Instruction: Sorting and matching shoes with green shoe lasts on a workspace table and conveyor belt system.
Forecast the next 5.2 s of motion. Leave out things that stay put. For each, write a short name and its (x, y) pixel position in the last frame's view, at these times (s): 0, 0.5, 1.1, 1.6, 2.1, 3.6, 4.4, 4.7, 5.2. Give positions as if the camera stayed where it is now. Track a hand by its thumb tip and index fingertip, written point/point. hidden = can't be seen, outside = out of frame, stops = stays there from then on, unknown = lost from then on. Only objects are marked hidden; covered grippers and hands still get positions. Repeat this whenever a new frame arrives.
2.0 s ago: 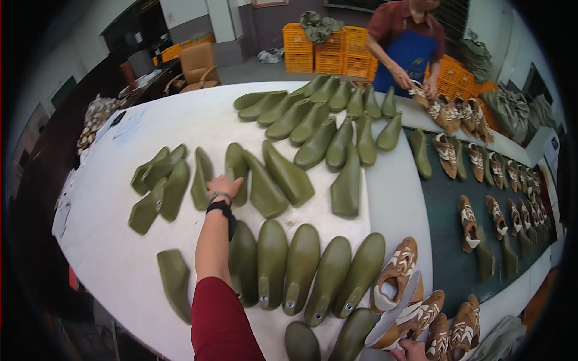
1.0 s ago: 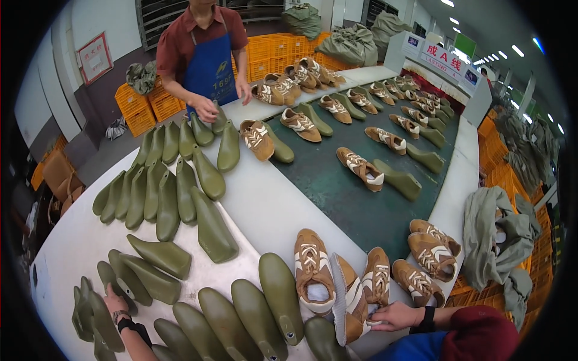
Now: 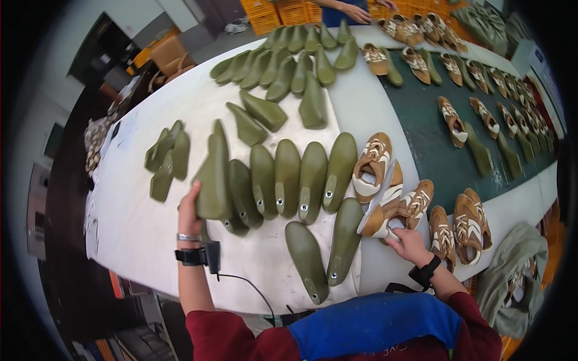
green shoe last: (218, 149) (254, 273) stops
green shoe last: (213, 182) (284, 277) stops
green shoe last: (194, 235) (194, 235) (189, 230) (173, 238) (209, 234) (224, 208) stops
green shoe last: (163, 178) (163, 178) (163, 178) (163, 178) (163, 178) (181, 242) (191, 260) stops
green shoe last: (181, 154) (181, 154) (181, 154) (181, 154) (181, 154) (198, 237) (205, 253) stops
left hand: (195, 182)/(206, 182) (283, 299)/(272, 301) (214, 244)/(195, 241) (152, 219)/(141, 216) (219, 230)/(206, 213) (203, 251)/(194, 259) outside outside outside/(250, 356)
right hand: (388, 243)/(394, 239) (392, 241)/(399, 237) (396, 247)/(403, 241) (395, 246)/(404, 241) (395, 248)/(401, 240) (393, 245)/(400, 238) (378, 288)/(367, 278) (388, 282)/(372, 274) (354, 269)/(353, 256)

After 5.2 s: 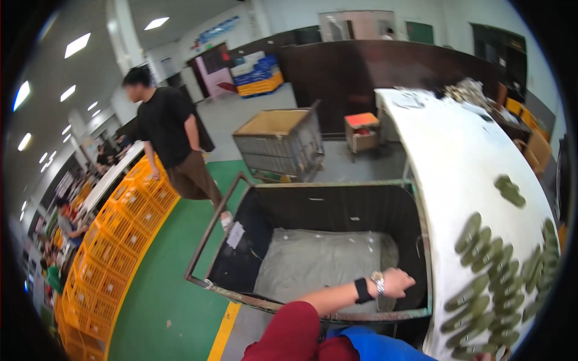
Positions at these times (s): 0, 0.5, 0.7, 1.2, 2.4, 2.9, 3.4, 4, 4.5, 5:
green shoe last: (505, 185) (505, 185) (505, 185) (505, 185) (505, 185) (505, 185) (465, 213) (492, 226) hidden outside
green shoe last: (513, 196) (513, 196) (513, 196) (513, 196) (510, 186) (493, 198) (480, 197) (512, 218) hidden hidden
left hand: (400, 293)/(408, 283) (353, 285)/(361, 272) (399, 250)/(407, 238) (439, 228)/(439, 212) (435, 232)/(436, 216) (438, 229)/(440, 214) (439, 228)/(441, 212) (438, 223)/(439, 209) (479, 248)/(483, 243) outside
right hand: (472, 357)/(474, 356) (495, 250)/(497, 260) (537, 243)/(536, 244) (547, 173)/(546, 173) (502, 183)/(502, 180) (497, 215)/(493, 208) (480, 216)/(485, 214) (512, 222)/(509, 236) unknown

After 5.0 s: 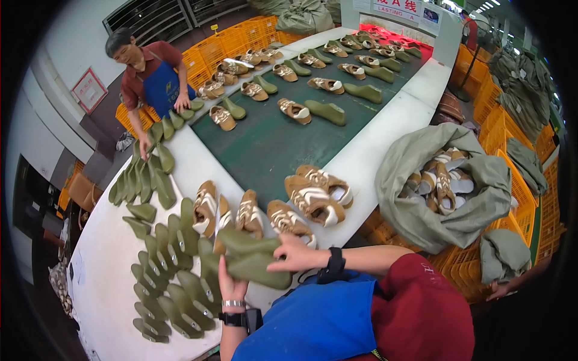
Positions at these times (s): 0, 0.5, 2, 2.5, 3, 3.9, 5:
green shoe last: (256, 269) hidden hidden hidden hidden (250, 286) (248, 291)
green shoe last: (247, 242) (282, 248) (321, 242) (324, 278) (303, 293) (328, 129) (293, 127)
right hand: (272, 270)/(280, 259) (284, 249)/(278, 249) (348, 246)/(337, 243) (337, 269)/(320, 255) (321, 266)/(310, 271) (343, 122)/(339, 131) (308, 139)/(305, 134)

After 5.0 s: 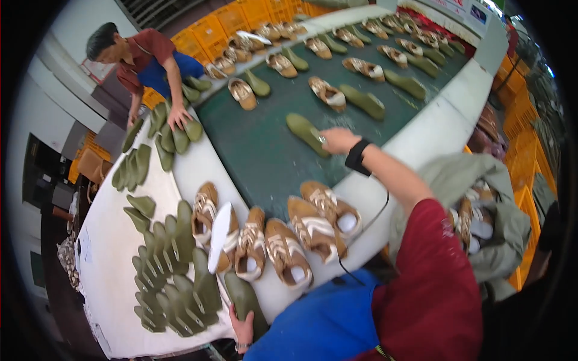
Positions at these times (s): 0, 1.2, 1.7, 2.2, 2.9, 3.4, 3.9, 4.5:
green shoe last: (244, 302) (237, 335) (237, 335) (242, 294) (224, 312) (273, 263) (282, 193) (273, 174)
brown sneaker with white stripes: (315, 228) (303, 257) (316, 160) (279, 124) (286, 123) stops
brown sneaker with white stripes: (331, 208) (331, 208) (331, 208) (331, 208) (318, 217) (328, 242) stops
left hand: (251, 315)/(232, 305) (247, 228)/(254, 232) (238, 257)/(235, 248) (260, 316)/(237, 306) (226, 330)/(213, 305) (272, 247)/(271, 226) (299, 250)/(291, 226) (229, 312)/(215, 301)
right hand: (326, 146)/(323, 139) (359, 217)/(334, 226) (341, 154)/(347, 164) (292, 139)/(285, 132) (343, 249)/(331, 233) (292, 271)/(290, 224) (285, 184)/(281, 177) (283, 186)/(280, 173)

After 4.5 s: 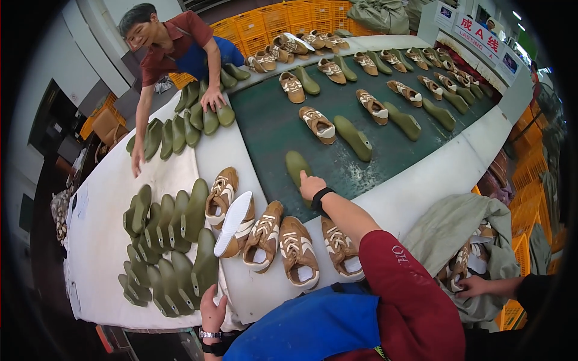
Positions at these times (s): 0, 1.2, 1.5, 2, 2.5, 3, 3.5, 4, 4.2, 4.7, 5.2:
green shoe last: (301, 172) (325, 170) stops
brown sneaker with white stripes: (342, 246) (340, 245) (336, 241) (346, 245) (346, 249) (351, 255) (328, 247) (321, 240) (312, 241) (303, 250) (304, 252)
left hand: (226, 300)/(213, 286) (166, 274)/(147, 270) unknown
right hand: (306, 186)/(305, 173) (361, 254)/(354, 237) (354, 244)/(342, 231) (354, 250)/(350, 236) (350, 277)/(352, 273) (350, 273)/(350, 260) (338, 263)/(343, 246) (341, 245)/(339, 229) (332, 253)/(332, 235) (322, 255)/(318, 242) (318, 243)/(315, 246)

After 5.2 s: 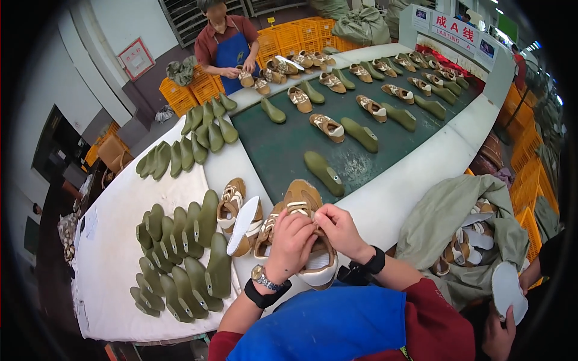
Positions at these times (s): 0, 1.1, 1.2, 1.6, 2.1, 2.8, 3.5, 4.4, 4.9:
green shoe last: (218, 265) (220, 266) (218, 267) (219, 265) (219, 253) (291, 181) (280, 184) (282, 189) (282, 189)
green shoe last: (202, 284) (202, 284) (202, 284) (202, 284) (202, 284) (202, 284) (204, 284) (228, 273) (221, 277)
brown sneaker with white stripes: (305, 226) (282, 149) (280, 146) (288, 140) (293, 144) stops
brown sneaker with white stripes: (307, 245) (307, 245) (307, 245) (307, 245) (307, 245) (307, 245) (307, 245) (311, 242) (272, 217)
left hand: (314, 237)/(316, 228) (227, 298)/(208, 287) (229, 300)/(207, 290) (223, 285)/(209, 286) (221, 275)/(224, 270) (215, 298)/(207, 292) (208, 295)/(193, 286) (238, 281)/(223, 271) (287, 235)/(249, 215)
right hand: (316, 216)/(314, 220) (298, 166)/(296, 161) (296, 166)/(295, 161) (299, 171)/(295, 168) (280, 241)/(271, 236) (299, 174)/(299, 183) (290, 203)/(289, 188) (325, 272)/(323, 265) (308, 259)/(299, 253)

